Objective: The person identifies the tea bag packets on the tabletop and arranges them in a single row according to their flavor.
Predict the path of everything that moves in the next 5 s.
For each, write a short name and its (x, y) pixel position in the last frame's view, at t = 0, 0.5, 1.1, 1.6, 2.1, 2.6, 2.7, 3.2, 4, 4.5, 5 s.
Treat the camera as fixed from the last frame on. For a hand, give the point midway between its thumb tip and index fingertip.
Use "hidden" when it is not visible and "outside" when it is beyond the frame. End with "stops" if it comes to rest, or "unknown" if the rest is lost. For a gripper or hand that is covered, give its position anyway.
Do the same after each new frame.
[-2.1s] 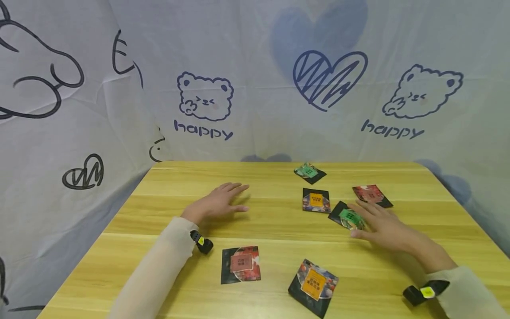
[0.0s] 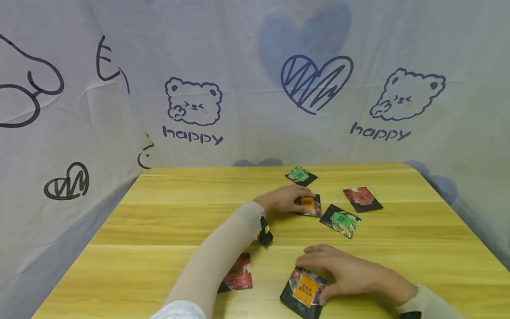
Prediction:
orange-label tea bag packet: (308, 205) (307, 205) (305, 208) (294, 208) (295, 209) (290, 209) (285, 209) (261, 210) (238, 215) (225, 213) (219, 213)
left hand: (308, 201) (308, 203) (303, 205) (288, 205) (292, 204) (287, 208) (284, 208) (268, 207) (238, 209) (227, 209) (222, 209)

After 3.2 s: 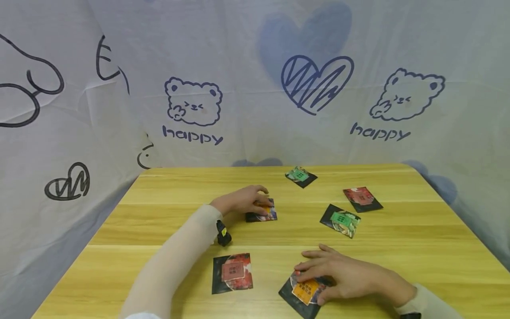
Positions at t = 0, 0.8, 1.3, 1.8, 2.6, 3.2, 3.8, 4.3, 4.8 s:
orange-label tea bag packet: (261, 210) (238, 215) (225, 213) (220, 213) stops
orange-label tea bag packet: (305, 292) (304, 292) (303, 292) (306, 287) (308, 265) (311, 260) (312, 261) (312, 259) (307, 251)
left hand: (268, 207) (238, 209) (227, 209) (222, 209) stops

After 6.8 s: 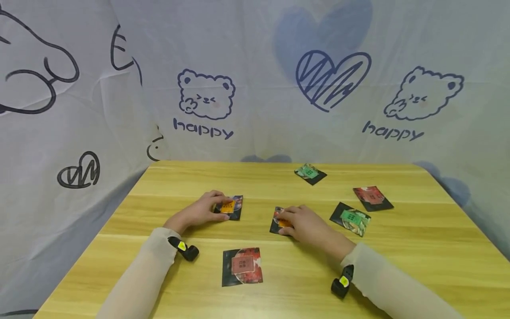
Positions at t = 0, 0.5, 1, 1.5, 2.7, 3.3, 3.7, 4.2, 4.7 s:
orange-label tea bag packet: (285, 222) (282, 220) (273, 215) (267, 211) (256, 209) stops
right hand: (274, 221) (271, 218) (263, 214) (257, 211) (249, 208) (248, 208) (248, 207) (254, 204) (270, 201)

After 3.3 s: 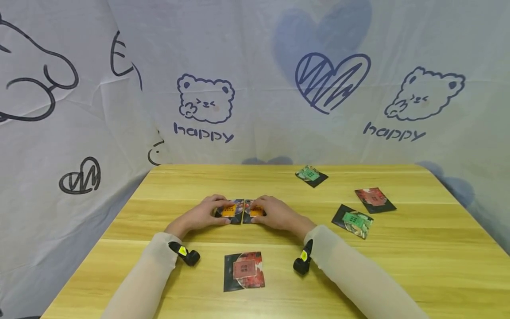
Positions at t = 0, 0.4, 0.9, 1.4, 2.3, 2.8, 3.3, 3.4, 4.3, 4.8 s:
right hand: (249, 211) (249, 210) (255, 207) (271, 204) (310, 207) (325, 206) (334, 209) (335, 211) (336, 216) (340, 215)

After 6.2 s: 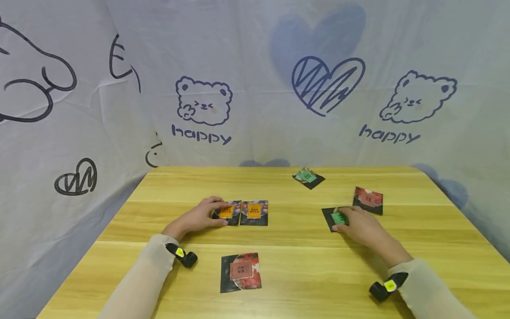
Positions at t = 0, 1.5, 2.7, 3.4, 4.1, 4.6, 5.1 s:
green-label tea bag packet: (339, 219) (321, 219) (308, 216) (294, 216) (285, 215) stops
right hand: (329, 215) (311, 216) (297, 215) (284, 216) (275, 214) stops

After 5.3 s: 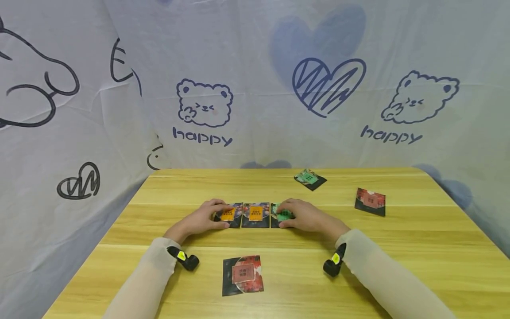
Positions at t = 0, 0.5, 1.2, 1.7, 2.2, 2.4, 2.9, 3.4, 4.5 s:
green-label tea bag packet: (310, 179) (310, 179) (310, 179) (310, 179) (308, 180) (308, 180) (308, 180) (309, 182) (313, 190)
right hand: (274, 216) (275, 214) (285, 197) (289, 186) (294, 181) (296, 180) (300, 179) (301, 181) (302, 187)

